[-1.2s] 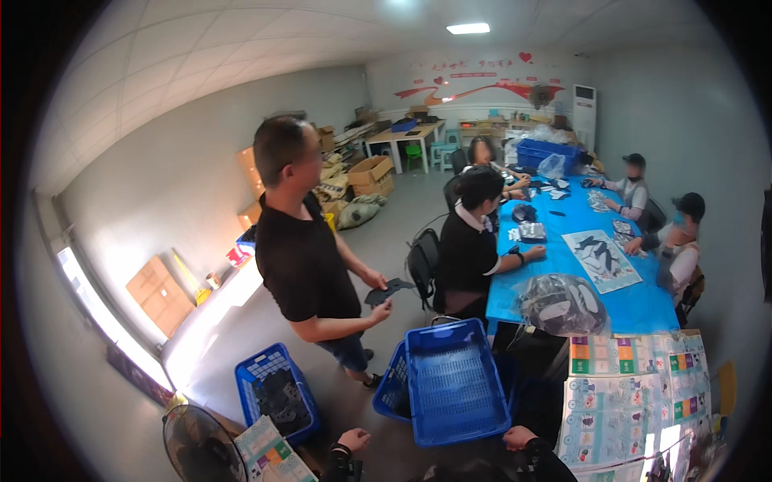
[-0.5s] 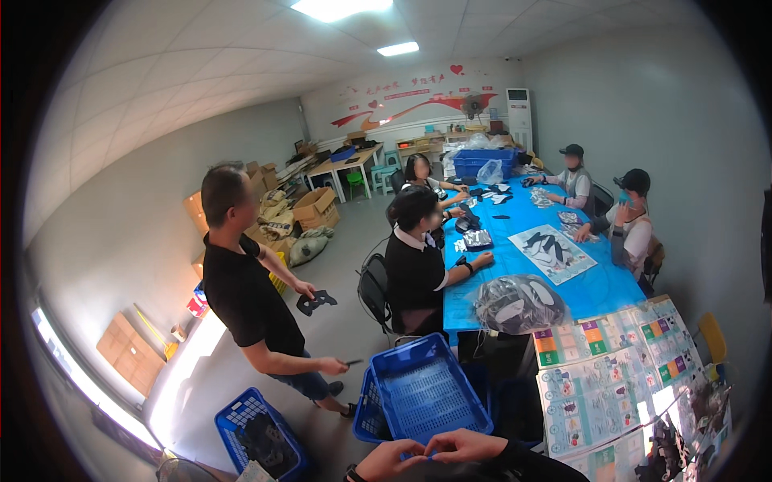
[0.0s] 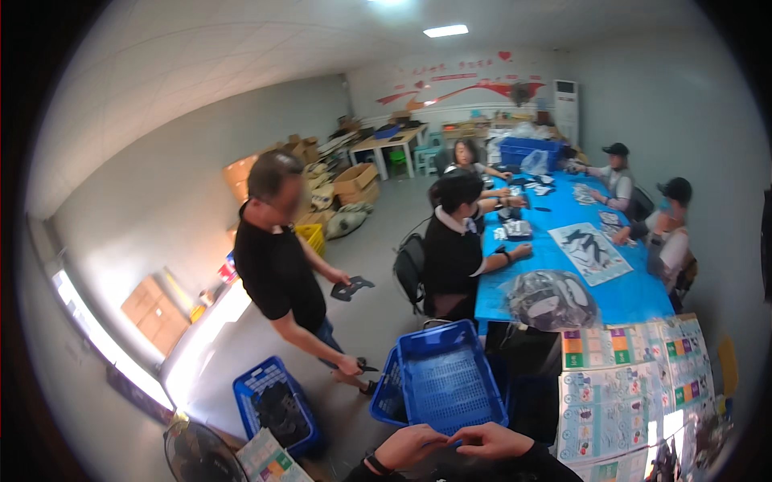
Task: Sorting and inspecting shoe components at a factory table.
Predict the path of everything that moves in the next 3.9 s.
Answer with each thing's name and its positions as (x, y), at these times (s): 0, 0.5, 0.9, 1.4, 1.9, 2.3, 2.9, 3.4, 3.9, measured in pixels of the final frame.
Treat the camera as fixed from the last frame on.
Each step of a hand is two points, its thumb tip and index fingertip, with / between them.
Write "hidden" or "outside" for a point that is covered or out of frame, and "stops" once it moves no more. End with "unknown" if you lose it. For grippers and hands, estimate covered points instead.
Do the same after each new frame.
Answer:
left hand: (441, 448)/(446, 440) (432, 445)/(438, 439) (431, 446)/(436, 440) (429, 448)/(435, 442) (439, 443)/(445, 438) (450, 445)/(457, 440) (450, 443)/(457, 438) (429, 438)/(439, 428) (447, 435)/(454, 426)
right hand: (460, 452)/(449, 443) (457, 454)/(442, 440) (454, 453)/(440, 440) (453, 454)/(438, 441) (461, 454)/(448, 439) (469, 458)/(458, 442) (467, 460)/(459, 442) (459, 440)/(455, 428) (468, 439)/(465, 430)

